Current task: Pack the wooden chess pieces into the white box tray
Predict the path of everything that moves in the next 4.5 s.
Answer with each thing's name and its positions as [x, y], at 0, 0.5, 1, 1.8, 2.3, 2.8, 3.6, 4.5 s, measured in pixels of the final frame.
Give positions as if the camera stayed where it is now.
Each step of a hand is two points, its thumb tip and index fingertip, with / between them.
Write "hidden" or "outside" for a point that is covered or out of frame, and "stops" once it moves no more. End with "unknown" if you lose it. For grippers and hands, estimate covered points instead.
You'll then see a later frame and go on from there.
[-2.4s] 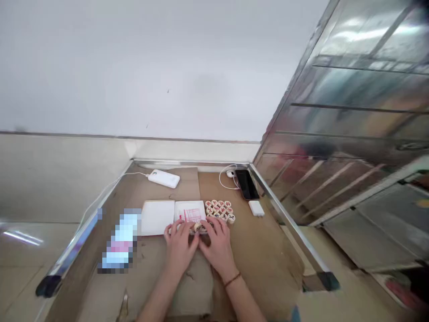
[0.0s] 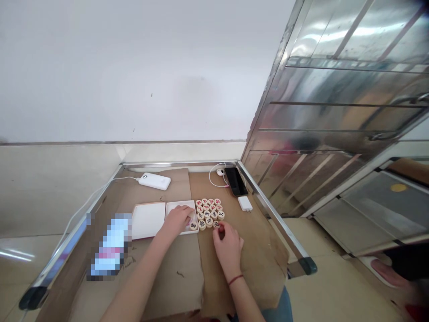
round wooden chess piece: [194, 225] [202, 226] [218, 222] stops
round wooden chess piece: hidden hidden hidden hidden hidden [200, 228] [221, 224] [221, 223]
left hand: [186, 217]/[195, 212] [203, 230]/[205, 234] [192, 228]/[195, 221] [193, 230]/[196, 223] [195, 230]/[196, 221] [193, 231]/[197, 223] [195, 233]/[195, 224] [198, 235]/[200, 230]
right hand: [218, 228]/[217, 226] [206, 239]/[203, 228] [220, 225]/[219, 223] [217, 226]/[218, 224] [217, 227]/[218, 222] [205, 236]/[199, 227] [218, 226]/[221, 219] [199, 237]/[198, 231]

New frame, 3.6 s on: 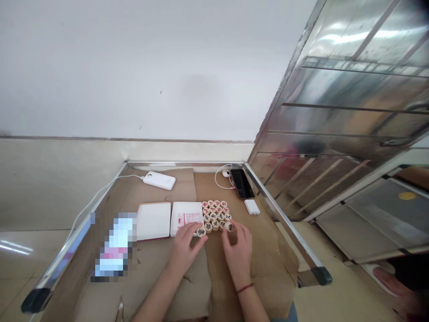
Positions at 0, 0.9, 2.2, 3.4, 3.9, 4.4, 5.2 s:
folded red-and-white chess board sheet: [190, 218] [190, 218] [190, 218] [193, 212] [222, 253] [223, 247] [226, 247]
round wooden chess piece: [200, 232] [206, 237] [230, 225] hidden [229, 226] stops
left hand: [203, 236]/[202, 226] [205, 238]/[207, 233] [194, 234]/[199, 227] [179, 233]/[180, 228] [180, 233]/[180, 234] [180, 233]/[180, 233] [173, 224]/[173, 219]
right hand: [226, 230]/[228, 222] [206, 241]/[205, 234] [232, 230]/[236, 226] [199, 206]/[196, 207] [227, 243]/[224, 238] [222, 253]/[218, 242] [188, 232]/[180, 224]

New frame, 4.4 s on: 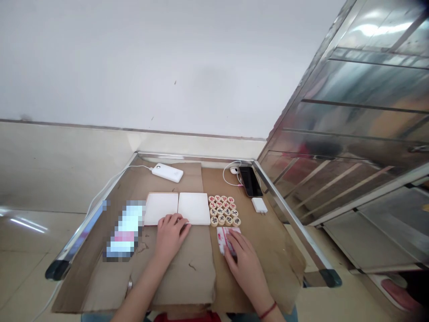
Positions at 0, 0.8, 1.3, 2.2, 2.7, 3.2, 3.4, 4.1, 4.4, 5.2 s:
white box tray: [194, 208] [194, 208] [194, 208] [194, 208] [194, 208] [194, 208] [194, 208] [194, 208] [189, 215] [191, 217]
folded red-and-white chess board sheet: [229, 241] [232, 240] [232, 240] [232, 240] [232, 240] [232, 240] [232, 240] [227, 240] [228, 237] [190, 217]
left hand: [187, 223]/[187, 223] [180, 214]/[181, 210] [180, 214]/[181, 211] [185, 220]/[185, 230] [185, 220]/[184, 230] [185, 220]/[185, 230] [185, 220]/[185, 230] [183, 220]/[184, 218] [185, 225]/[182, 232] [176, 222]/[180, 212]
right hand: [228, 245]/[224, 235] [195, 223]/[187, 215] [193, 221]/[189, 215] [189, 225]/[191, 233] [189, 226]/[192, 233] [190, 225]/[191, 233] [189, 225]/[191, 233] [228, 247]/[227, 239] [234, 243]/[231, 241] [188, 225]/[190, 225]

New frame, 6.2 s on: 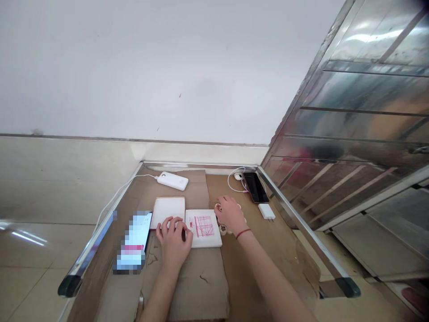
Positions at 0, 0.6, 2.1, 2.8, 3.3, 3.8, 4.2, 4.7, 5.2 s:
round wooden chess piece: [218, 207] [214, 205] [191, 217] [190, 215] hidden hidden hidden hidden hidden
round wooden chess piece: hidden hidden hidden [225, 206] [220, 203] [215, 199] [203, 216] [211, 215] [207, 219]
left hand: [184, 230]/[186, 231] [200, 243]/[199, 243] [182, 229]/[188, 227] [187, 219]/[190, 211] [190, 218]/[193, 213] [196, 216]/[194, 202] [204, 219]/[205, 212] [203, 224]/[202, 221] [198, 217]/[197, 218]
right hand: [219, 207]/[217, 205] [217, 210]/[213, 209] [193, 219]/[187, 215] [195, 219]/[189, 218] [220, 202]/[221, 200] [216, 201]/[214, 200] [202, 216]/[202, 212] [209, 215]/[211, 213] [204, 219]/[205, 216]

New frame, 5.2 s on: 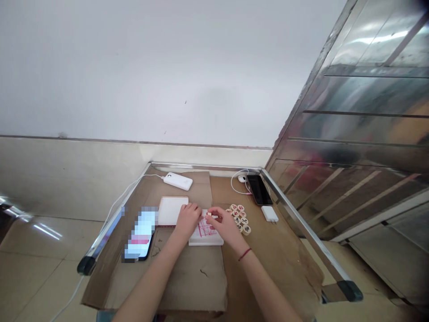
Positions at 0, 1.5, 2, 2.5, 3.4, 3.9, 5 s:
round wooden chess piece: [208, 216] [199, 214] hidden hidden hidden hidden hidden
round wooden chess piece: hidden [233, 208] [231, 206] [230, 205] [214, 214] [220, 221] [206, 216]
left hand: [200, 216]/[199, 216] [194, 217]/[197, 214] [202, 218]/[203, 210] [200, 219]/[204, 215] [210, 223]/[214, 212] [204, 221]/[206, 219] [203, 221]/[207, 214]
right hand: [206, 216]/[207, 214] [205, 218]/[201, 217] [228, 204]/[225, 201] [231, 208]/[231, 205] [210, 215]/[215, 211] [220, 224]/[220, 220] [211, 224]/[203, 220]

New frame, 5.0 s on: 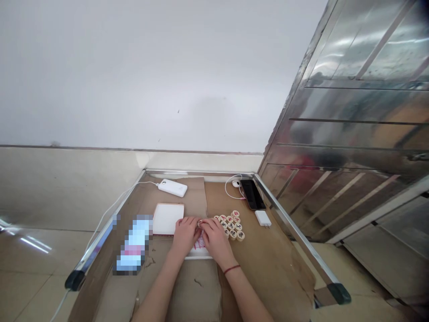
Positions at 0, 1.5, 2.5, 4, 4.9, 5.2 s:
round wooden chess piece: hidden hidden hidden [212, 214] [187, 236] [193, 241]
left hand: [198, 228]/[201, 221] [207, 233]/[210, 223] [208, 229]/[210, 221] [182, 239]/[187, 236] [186, 243]/[187, 233] [189, 245]/[189, 238]
right hand: [205, 231]/[197, 227] [206, 224]/[208, 227] [228, 228]/[226, 228] [217, 222]/[212, 220] [186, 234]/[185, 231] [188, 241]/[187, 235]

